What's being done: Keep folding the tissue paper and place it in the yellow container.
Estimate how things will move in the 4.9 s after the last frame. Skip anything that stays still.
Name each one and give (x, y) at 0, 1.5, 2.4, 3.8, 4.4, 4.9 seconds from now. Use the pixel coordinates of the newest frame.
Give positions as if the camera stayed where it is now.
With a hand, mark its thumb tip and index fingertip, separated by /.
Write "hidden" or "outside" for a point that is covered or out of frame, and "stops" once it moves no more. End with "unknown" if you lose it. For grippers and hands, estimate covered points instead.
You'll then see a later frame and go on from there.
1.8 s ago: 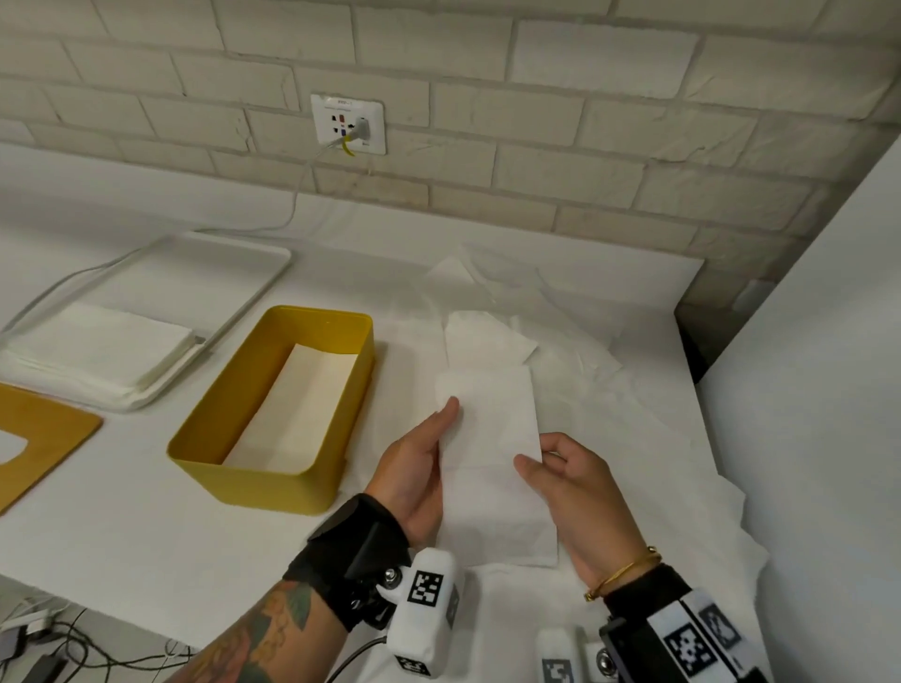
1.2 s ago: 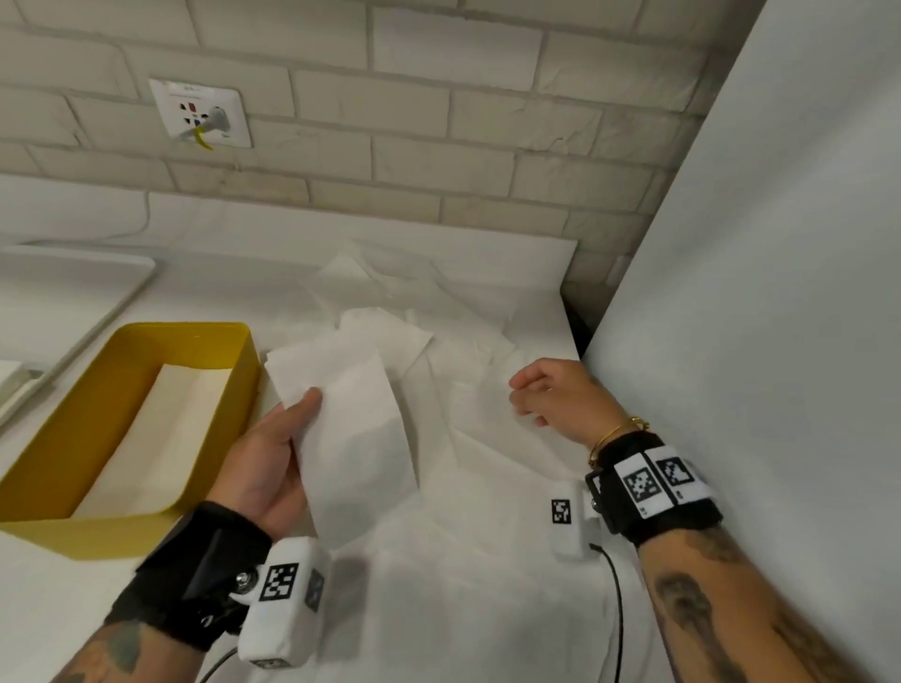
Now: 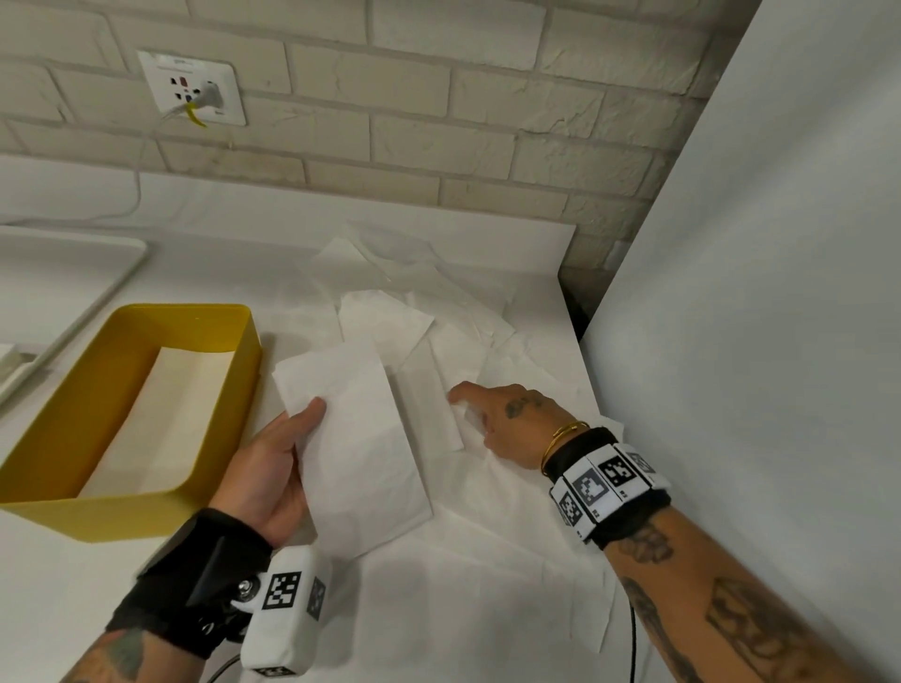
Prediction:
stack of folded white tissues: (355, 444) (414, 400) (413, 417) (421, 408) (367, 407) (360, 431)
white tissue sheet: (500, 472) (482, 410) (448, 403) hidden hidden hidden
left hand: (324, 403)/(354, 390) (401, 345)/(429, 344) (412, 389)/(419, 363) (377, 350)/(411, 358) (329, 354)/(369, 357) (318, 368)/(347, 369)
right hand: (495, 430)/(450, 391) (445, 294)/(463, 310) (474, 355)/(462, 356) (419, 399)/(424, 373) (544, 396)/(546, 387) (502, 394)/(506, 386)

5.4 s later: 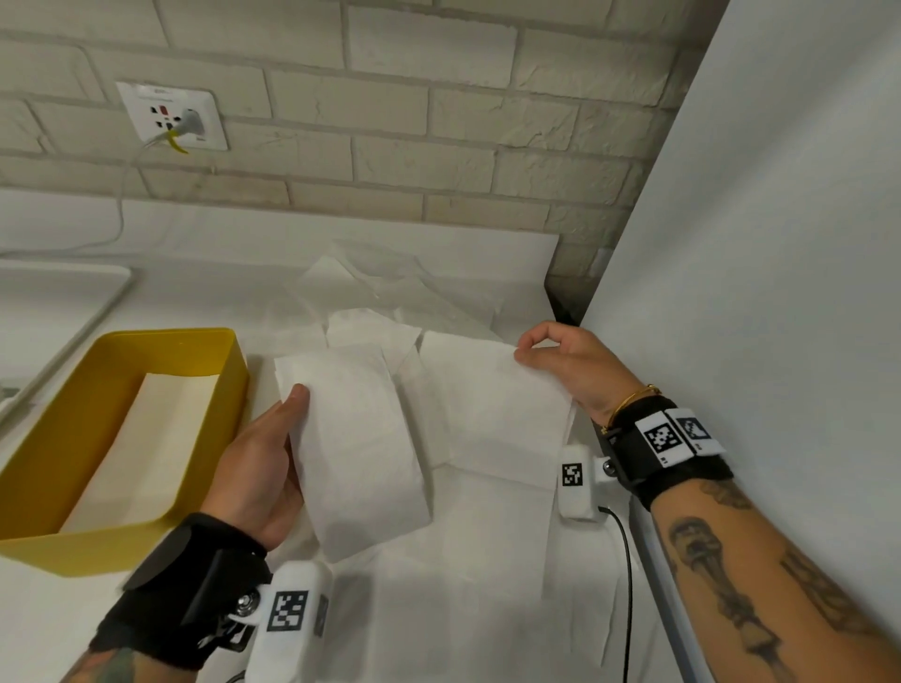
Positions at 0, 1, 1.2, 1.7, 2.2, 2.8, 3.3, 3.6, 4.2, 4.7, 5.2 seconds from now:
stack of folded white tissues: (355, 448) (354, 471) (374, 439) (379, 439) (369, 416) (373, 419) (392, 382) (404, 387) (363, 472) (362, 504) (349, 498)
white tissue sheet: (496, 423) (379, 408) (384, 432) (383, 438) hidden hidden hidden hidden hidden hidden hidden
white tissue sheet: hidden hidden hidden hidden hidden hidden hidden hidden hidden (492, 529) (499, 488)
left hand: (309, 384)/(339, 385) (328, 370)/(368, 370) (308, 364)/(359, 364) (334, 368)/(371, 372) (353, 370)/(381, 370) (354, 361)/(374, 350) (364, 405)/(356, 339) (389, 405)/(381, 366) (343, 424)/(365, 422) (337, 456)/(359, 446) (326, 446)/(345, 434)
right hand: (513, 357)/(517, 353) (412, 400)/(419, 393) (411, 415)/(419, 406) (404, 423)/(412, 415) (388, 411)/(416, 380) (398, 463)/(398, 432) (419, 374)/(412, 335) (419, 407)/(407, 374) (409, 540)/(391, 515) (539, 483)/(565, 470) (526, 460)/(528, 418)

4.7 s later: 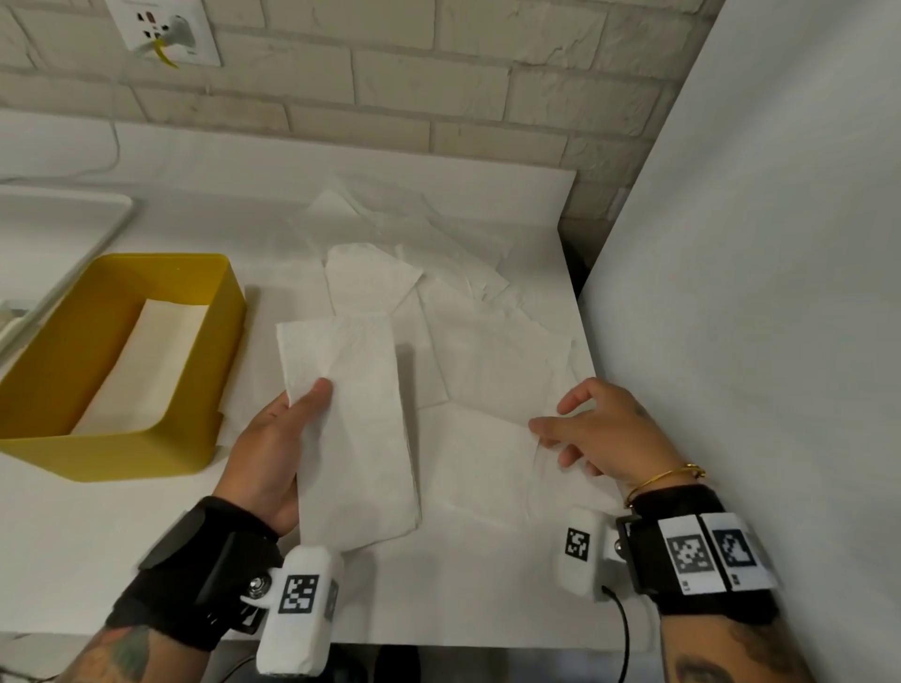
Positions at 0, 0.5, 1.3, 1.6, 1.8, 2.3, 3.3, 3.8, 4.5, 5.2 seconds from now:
stack of folded white tissues: (351, 430) (338, 422) (417, 425) (398, 415) (411, 402) (372, 381) (345, 367) (332, 384) (318, 388) (351, 403)
white tissue sheet: (481, 462) (487, 420) (462, 436) (457, 411) (448, 396) (439, 350) hidden hidden hidden hidden
white tissue sheet: hidden hidden hidden hidden hidden hidden hidden (495, 364) (498, 321) (394, 374)
left hand: (326, 382)/(349, 375) (314, 370)/(335, 361) (421, 354)/(453, 366) (421, 378)/(428, 363) (396, 348)/(415, 342) (366, 346)/(383, 313) (301, 306)/(336, 305) (290, 330)/(316, 320) (273, 337)/(301, 328) (332, 336)/(378, 337)
right hand: (531, 421)/(560, 410) (517, 395)/(521, 352) (463, 316)/(448, 275) (482, 291)/(513, 260) (471, 329)/(477, 334) (476, 324)/(466, 279) (405, 463)/(420, 425) (467, 324)/(471, 304) (499, 289)/(506, 281) (404, 320)/(405, 318)

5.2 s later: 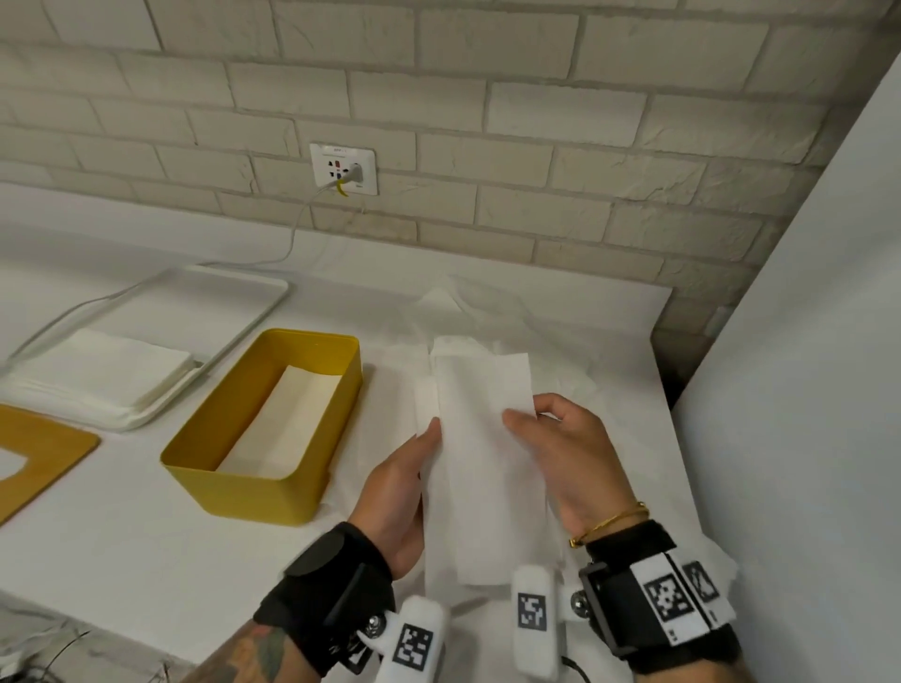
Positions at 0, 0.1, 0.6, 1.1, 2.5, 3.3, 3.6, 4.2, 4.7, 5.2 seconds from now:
stack of folded white tissues: (448, 486) (446, 486) (455, 487) (479, 480) (413, 459) (425, 475) (421, 478) (456, 479) (411, 437) (383, 408)
white tissue sheet: (490, 465) (493, 467) (524, 442) (481, 475) hidden hidden hidden hidden hidden hidden
white tissue sheet: hidden hidden hidden hidden (493, 437) (535, 464) (498, 399) (458, 472) hidden hidden
white tissue sheet: (458, 345) (458, 345) (458, 345) (458, 345) (458, 345) (458, 345) (458, 345) (458, 345) (458, 345) (465, 367)
left hand: (441, 421)/(478, 428) (440, 425)/(475, 431) (432, 418)/(461, 421) (425, 405)/(470, 412) (382, 406)/(405, 401) (396, 422)/(416, 413) (408, 417)/(427, 409) (388, 407)/(444, 419) (392, 380)/(413, 383) (353, 352)/(382, 353)
right hand: (504, 415)/(505, 413) (506, 416)/(516, 412) (567, 389)/(565, 385) (502, 412)/(503, 404) (496, 430)/(519, 444) (547, 440)/(545, 429) (546, 369)/(535, 346) (485, 442)/(488, 432) (460, 523)/(471, 501) (504, 376)/(512, 392)

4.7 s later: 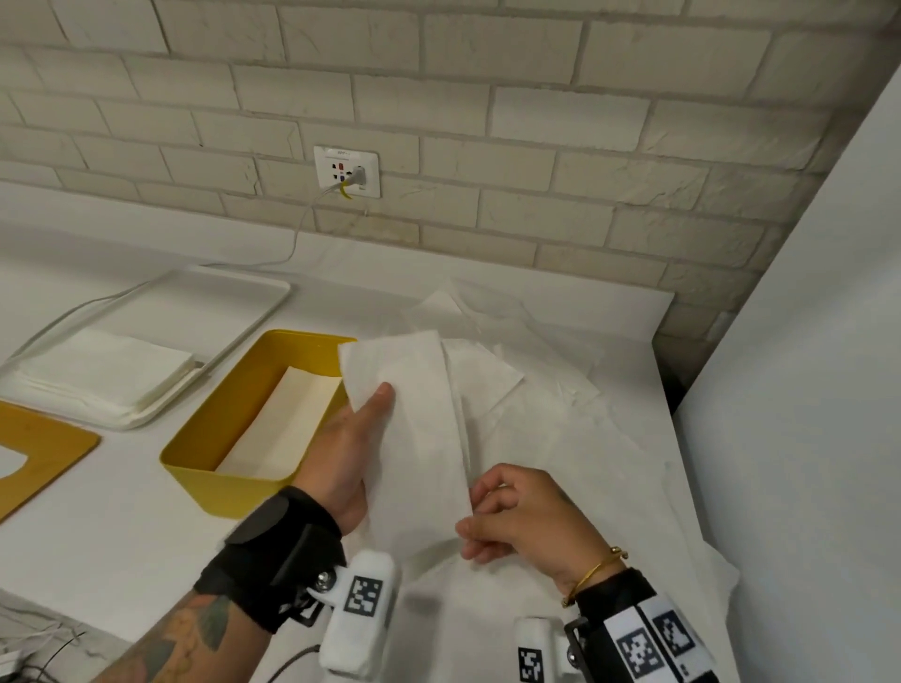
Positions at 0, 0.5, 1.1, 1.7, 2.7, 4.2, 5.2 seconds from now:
stack of folded white tissues: (411, 439) (381, 409) (377, 410) (444, 486) (410, 436) (421, 462) (459, 450)
white tissue sheet: (483, 375) (468, 372) (476, 316) (447, 474) hidden hidden hidden
left hand: (392, 382)/(414, 385) (353, 354)/(383, 355) (354, 358)/(381, 357) (391, 389)/(444, 398) (398, 384)/(409, 379) (438, 396)/(460, 392) (439, 388)/(461, 384)
right hand: (459, 527)/(470, 504) (505, 379)/(513, 396) (525, 294)/(530, 279) (481, 371)/(485, 366) (424, 493)/(423, 475) (487, 427)/(488, 364) (445, 463)/(475, 413)

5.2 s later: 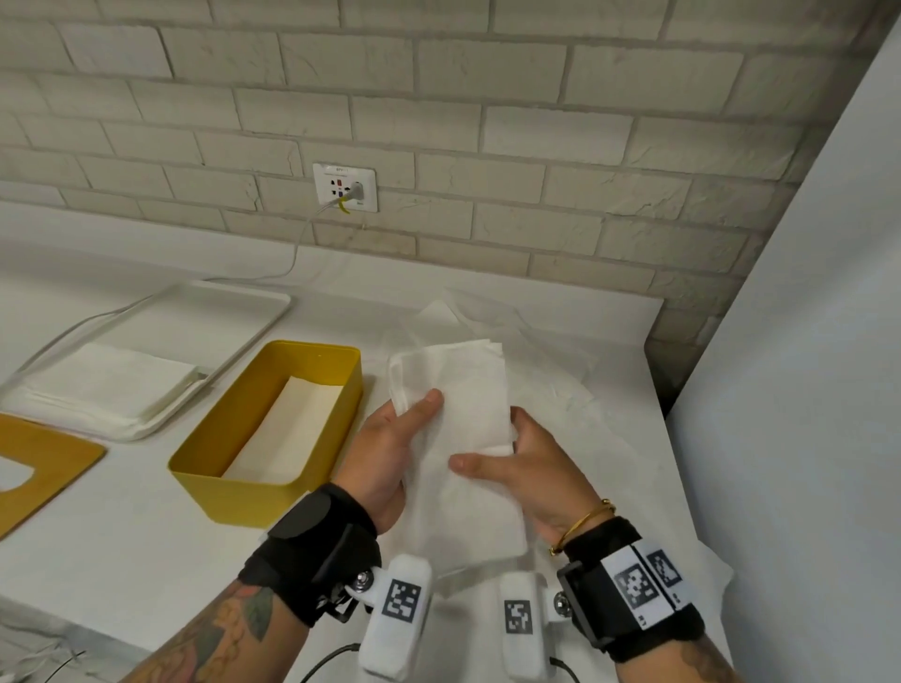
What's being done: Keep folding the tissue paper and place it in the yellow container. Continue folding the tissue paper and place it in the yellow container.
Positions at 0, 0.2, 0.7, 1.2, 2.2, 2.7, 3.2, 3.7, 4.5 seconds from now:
stack of folded white tissues: (458, 451) (436, 433) (454, 434) (463, 424) (340, 385) (302, 418) (294, 429) (281, 440) (281, 440)
yellow container: (270, 431) (270, 431) (270, 431) (270, 431) (266, 443) (290, 433) (289, 437) (285, 447) (277, 442)
left hand: (437, 392)/(459, 388) (420, 378)/(438, 374) (441, 433)/(426, 400) (443, 437)/(432, 381) (218, 429)/(197, 444) (225, 426)/(196, 468) (230, 426)/(198, 473) (224, 433)/(193, 482) (202, 440)/(182, 478)
right hand: (444, 464)/(473, 417) (452, 513)/(460, 461) (469, 442)/(470, 407) (477, 425)/(480, 382) (364, 387)/(356, 363) (342, 415)/(326, 394) (301, 439)/(322, 418) (258, 407)/(298, 349) (416, 414)/(436, 420)

